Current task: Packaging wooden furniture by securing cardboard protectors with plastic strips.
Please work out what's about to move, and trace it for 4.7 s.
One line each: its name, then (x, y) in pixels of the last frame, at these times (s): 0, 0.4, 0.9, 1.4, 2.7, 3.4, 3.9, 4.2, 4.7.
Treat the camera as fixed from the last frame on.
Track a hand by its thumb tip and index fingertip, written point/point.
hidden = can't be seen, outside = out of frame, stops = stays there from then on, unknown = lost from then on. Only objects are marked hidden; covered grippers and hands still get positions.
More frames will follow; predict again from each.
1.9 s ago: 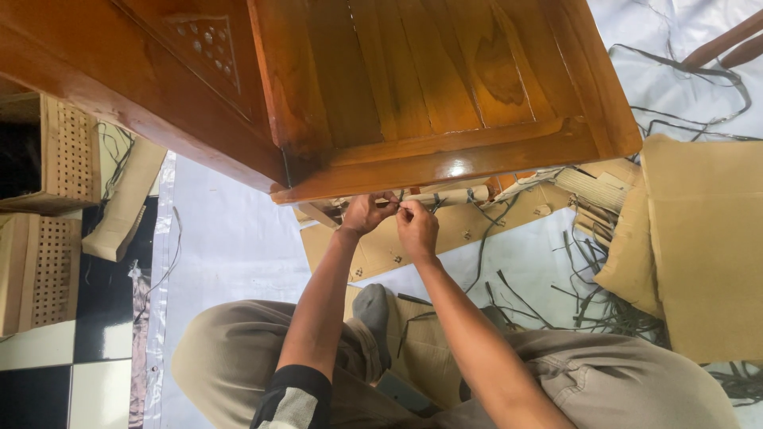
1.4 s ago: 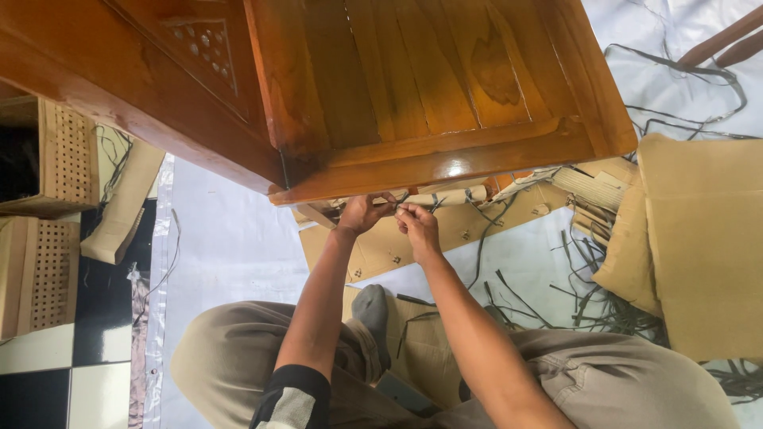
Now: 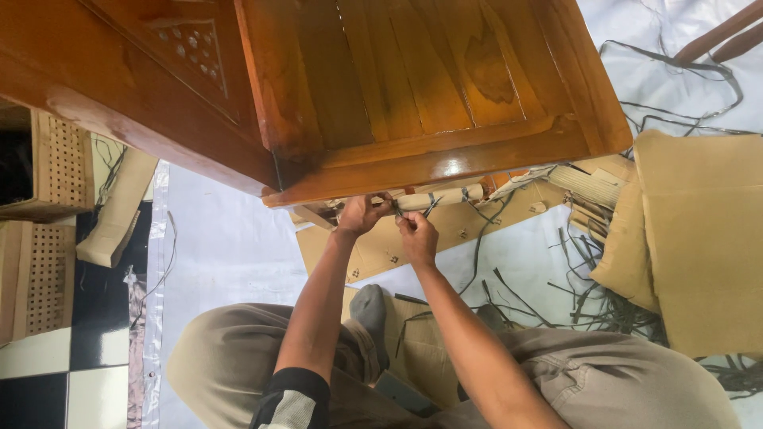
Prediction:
dark plastic tying strip: hidden hidden hidden hidden hidden (496, 294) (467, 258) (433, 254) (387, 256)
left hand: (388, 208)/(388, 205) (388, 201)/(389, 199) (398, 211)/(392, 200) (385, 228)/(372, 199) (440, 278)/(446, 274) (459, 293)/(465, 287) (466, 268)/(465, 264) (436, 251)/(433, 253) (380, 239)/(379, 240)
right hand: (396, 219)/(400, 219) (399, 231)/(400, 233) (409, 269)/(410, 268) (427, 300)/(431, 290) (470, 297)/(471, 287) (495, 316)/(499, 305) (474, 282)/(470, 276) (445, 277)/(444, 271) (392, 268)/(392, 263)

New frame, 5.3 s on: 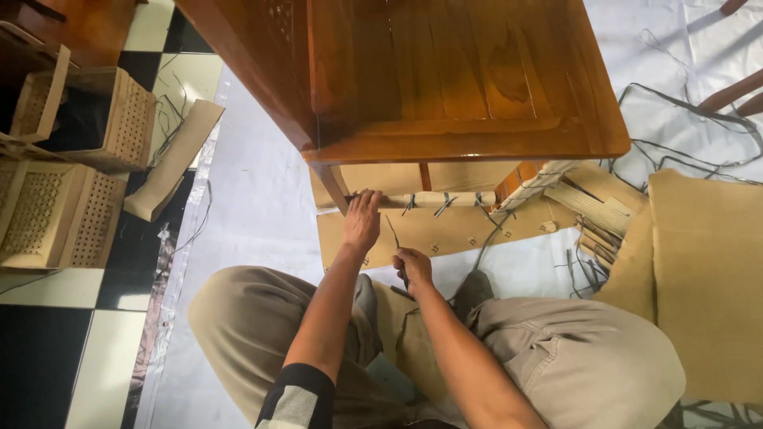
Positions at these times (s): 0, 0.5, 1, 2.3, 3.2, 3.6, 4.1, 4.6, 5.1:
dark plastic tying strip: (397, 244) (390, 239) (389, 237) (376, 207) (381, 194) (383, 193) (384, 194) (384, 197) (383, 203)
left hand: (377, 215)/(380, 194) (381, 211)/(378, 200) (382, 199)/(379, 196) (375, 201)/(374, 199) (377, 201)/(380, 197) (379, 199)/(380, 199) stops
right hand: (399, 250)/(398, 251) (387, 218)/(388, 215) (382, 216)/(386, 210) (375, 211)/(376, 216) (397, 173)/(391, 184) (409, 185)/(412, 180) (391, 213)/(397, 211) (381, 225)/(379, 212) (380, 217)/(381, 221)

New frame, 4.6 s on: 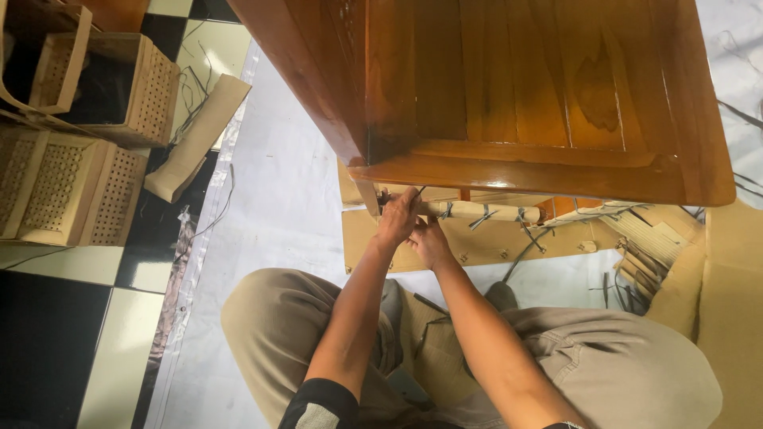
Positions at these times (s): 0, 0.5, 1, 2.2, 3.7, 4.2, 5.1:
dark plastic tying strip: (417, 200) (415, 207) (413, 225) (412, 219) (418, 211) (413, 211) (409, 212)
left hand: (417, 201)/(418, 202) (417, 200)/(416, 200) (413, 216)/(412, 212) (410, 232)/(410, 226) (405, 211)/(409, 212) stops
right hand: (411, 229)/(410, 215) (411, 221)/(411, 225) (414, 235)/(412, 238) (413, 216)/(413, 219) (419, 218)/(421, 215) (417, 219)/(414, 217) (414, 215)/(413, 210)

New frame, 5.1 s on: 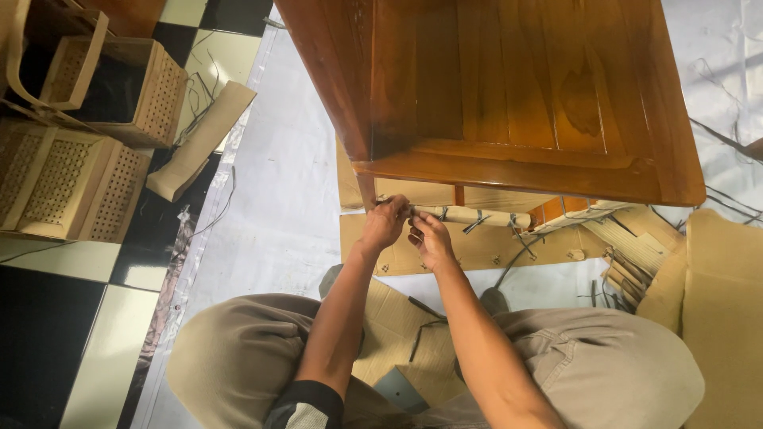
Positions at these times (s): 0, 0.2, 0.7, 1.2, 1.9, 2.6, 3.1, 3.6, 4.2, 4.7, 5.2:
right hand: (413, 216)/(413, 212) (411, 221)/(413, 216) (412, 231)/(412, 230) (411, 227)/(411, 225) (411, 219)/(411, 219) (410, 212)/(411, 212) (414, 213)/(415, 214) (416, 214)/(416, 210) (411, 213)/(411, 210) stops

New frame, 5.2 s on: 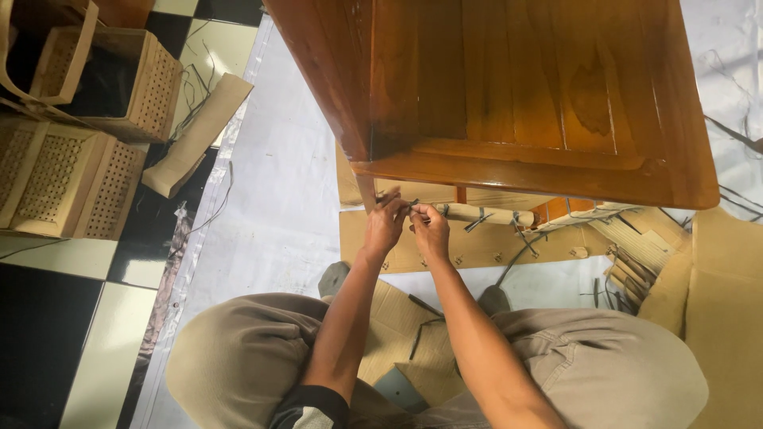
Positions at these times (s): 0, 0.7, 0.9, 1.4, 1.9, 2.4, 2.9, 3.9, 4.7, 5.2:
varnished wooden chair: (485, 98) (485, 98) (485, 98) (485, 98) (485, 98) (485, 98) (485, 98) (485, 98) (503, 56) (502, 83)
dark plastic tying strip: (410, 205) (410, 208) (409, 208) (409, 210) (409, 214) (409, 218) (417, 227) stops
large flat cardboard sheet with printed symbols: (465, 242) (465, 242) (465, 242) (465, 242) (465, 242) (465, 242) (465, 242) (465, 242) (475, 205) (479, 224)
left hand: (406, 211)/(409, 207) (407, 214)/(411, 208) (406, 214)/(409, 208) (404, 207)/(406, 206) (403, 208)/(406, 207) (399, 214)/(407, 203) (396, 213)/(390, 214) (395, 160)/(376, 135) (423, 90)/(393, 76) (458, 161)/(423, 132)
right hand: (411, 215)/(411, 209) (410, 216)/(412, 209) (410, 215)/(412, 209) (409, 219)/(411, 218) (408, 224)/(409, 224) (412, 252)/(412, 251) (468, 222)/(471, 218) (559, 180)/(584, 183) (578, 84)/(600, 109) (627, 105)/(608, 105)

